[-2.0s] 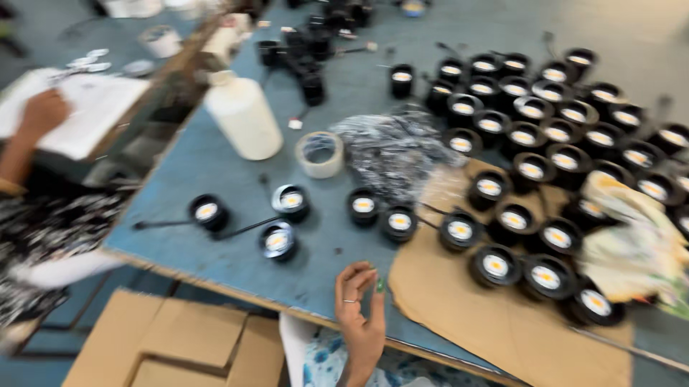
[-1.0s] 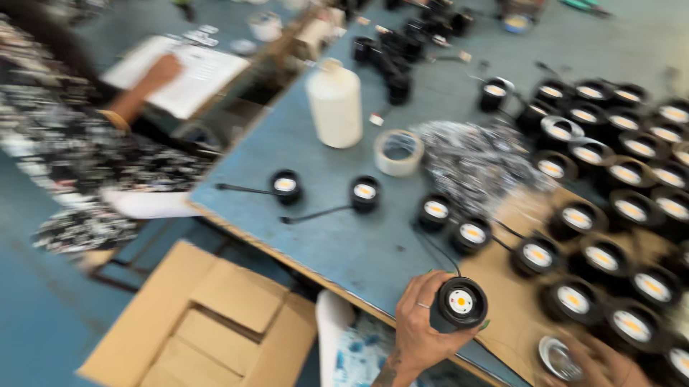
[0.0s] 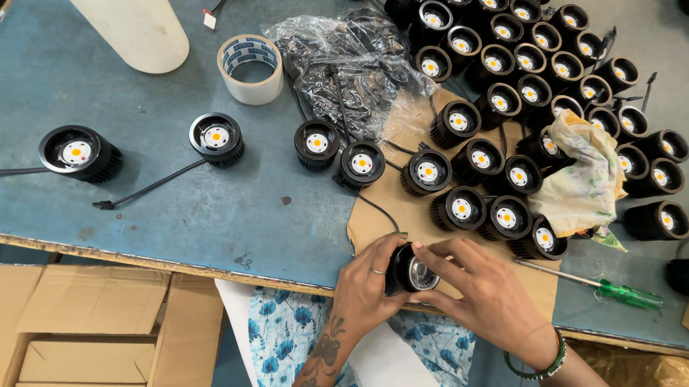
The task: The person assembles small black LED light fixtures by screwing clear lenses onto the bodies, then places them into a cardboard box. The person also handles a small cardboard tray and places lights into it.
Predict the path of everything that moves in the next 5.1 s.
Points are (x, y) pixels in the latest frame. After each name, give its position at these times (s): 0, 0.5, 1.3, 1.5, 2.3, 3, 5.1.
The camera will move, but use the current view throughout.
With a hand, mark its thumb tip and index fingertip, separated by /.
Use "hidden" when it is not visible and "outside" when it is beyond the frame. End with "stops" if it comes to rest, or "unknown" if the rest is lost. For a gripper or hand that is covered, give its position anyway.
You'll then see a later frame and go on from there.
black LED light body: (406, 270) (410, 271) (414, 259) (423, 250) (420, 277) (422, 274) outside
clear round reflector lens: (423, 272) (420, 269) hidden hidden (427, 278) hidden outside
left hand: (411, 289)/(400, 234) (408, 288)/(399, 239) (424, 275)/(414, 228) (425, 260)/(417, 229) (421, 294)/(416, 244) (431, 284)/(422, 256) unknown
right hand: (416, 299)/(416, 247) (397, 284)/(435, 253) (404, 270)/(413, 246) (413, 253)/(419, 243) (409, 311)/(427, 250) (415, 284)/(425, 274) outside

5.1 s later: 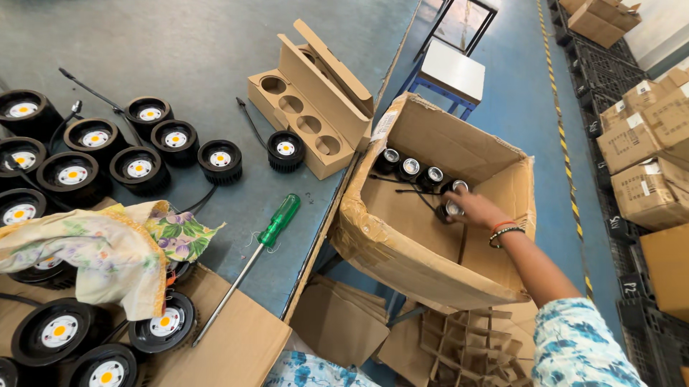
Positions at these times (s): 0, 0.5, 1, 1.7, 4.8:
right hand: (451, 218)/(444, 201) (458, 212)/(446, 203) (440, 170)/(439, 163) (135, 245)/(72, 239) unknown

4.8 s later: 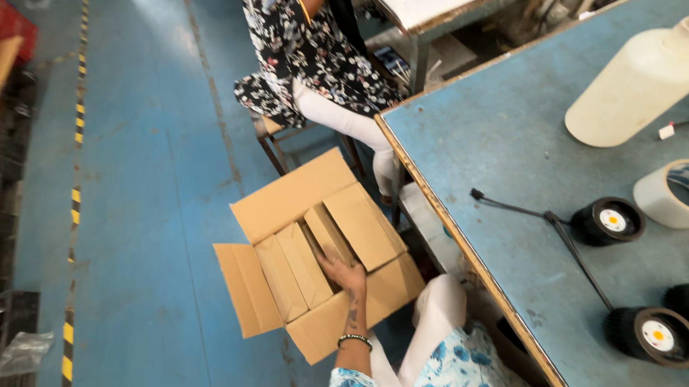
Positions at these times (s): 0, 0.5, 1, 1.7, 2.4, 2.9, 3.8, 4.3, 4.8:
long cardboard lens box: (329, 242) (332, 235) (568, 364) outside outside outside outside outside outside
left hand: (353, 252)/(318, 235) (345, 243)/(334, 248) (479, 371)/(502, 349) outside outside outside/(568, 378) outside outside outside

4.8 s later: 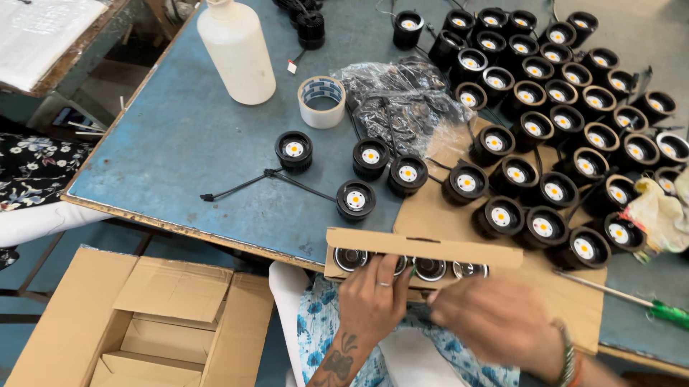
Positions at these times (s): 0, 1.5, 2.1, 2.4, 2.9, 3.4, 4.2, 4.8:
black LED light body: (294, 151) (294, 151) (294, 151) (294, 151) (294, 151) (333, 153) stops
long cardboard lens box: (415, 261) (408, 256) (173, 155) (156, 176) (236, 167) (263, 170) (245, 164) (240, 165)
clear round reflector lens: (392, 263) (391, 266) (182, 178) (160, 190) (244, 180) (270, 184) (250, 179) (247, 182)
left hand: (405, 270)/(393, 246) (421, 196)/(396, 194) (99, 104)/(85, 115) (95, 128)/(85, 133) (190, 131)/(178, 138) (215, 137)/(205, 142) (269, 204)/(206, 176) (262, 205)/(207, 180)
right hand: (436, 300)/(435, 286) (430, 291)/(418, 277) (436, 271)/(436, 259) (433, 268)/(430, 259) (432, 269)/(428, 263) (432, 272)/(429, 263) (310, 257)/(300, 245) (252, 198)/(234, 179)

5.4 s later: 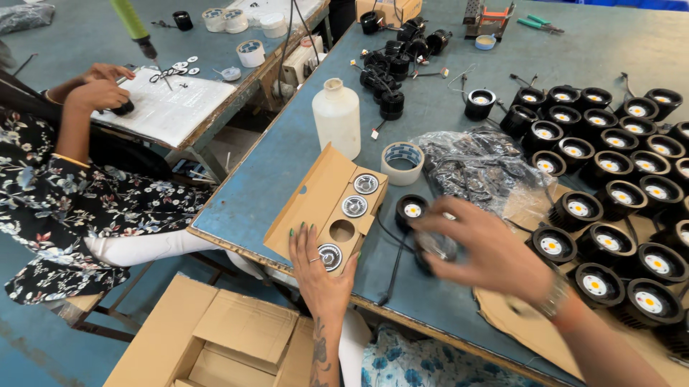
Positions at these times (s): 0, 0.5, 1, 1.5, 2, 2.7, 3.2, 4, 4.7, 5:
black LED light body: (433, 258) (433, 258) (483, 287) (507, 305) (545, 329) (550, 336) (555, 331) (559, 337) (544, 333) (535, 334)
clear round reflector lens: (436, 245) (531, 304) (527, 307) (569, 318) (566, 326) (571, 331) (576, 327) (569, 329) (563, 331) (550, 331)
left hand: (355, 255)/(311, 226) (459, 275)/(412, 233) (512, 297)/(486, 262) (539, 318)/(513, 278) (559, 351)/(548, 296) (568, 355)/(550, 297) (569, 356)/(551, 299) (579, 355)/(559, 307) (549, 334)/(545, 307) (555, 347)/(532, 307)
right hand: (432, 261)/(417, 228) (526, 320)/(512, 293) (517, 325)/(515, 298) (552, 329)/(570, 294) (550, 349)/(552, 308) (570, 352)/(556, 317) (571, 349)/(557, 306) (559, 357)/(563, 324) (542, 331)/(551, 307) (591, 313)/(578, 298)

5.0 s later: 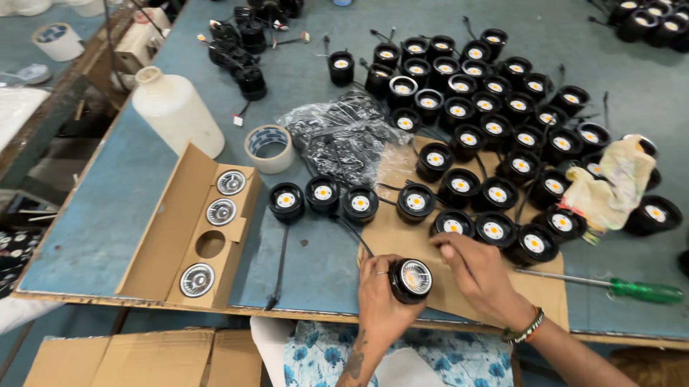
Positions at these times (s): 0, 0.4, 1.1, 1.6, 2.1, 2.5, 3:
black LED light body: (410, 281) (408, 278) (407, 304) (400, 286) (403, 284) stops
clear round reflector lens: (416, 277) (414, 277) (416, 310) (405, 286) (411, 282) stops
left hand: (423, 289)/(399, 260) (414, 286)/(402, 261) (416, 324)/(414, 291) (412, 293)/(397, 261) (412, 295)/(395, 261) (419, 299)/(396, 260) (420, 300)/(394, 261)
right hand: (439, 254)/(433, 241) (391, 291)/(411, 260) (403, 313)/(413, 291) (390, 292)/(398, 269) (401, 303)/(403, 262) (413, 308)/(391, 264) (413, 309)/(394, 267)

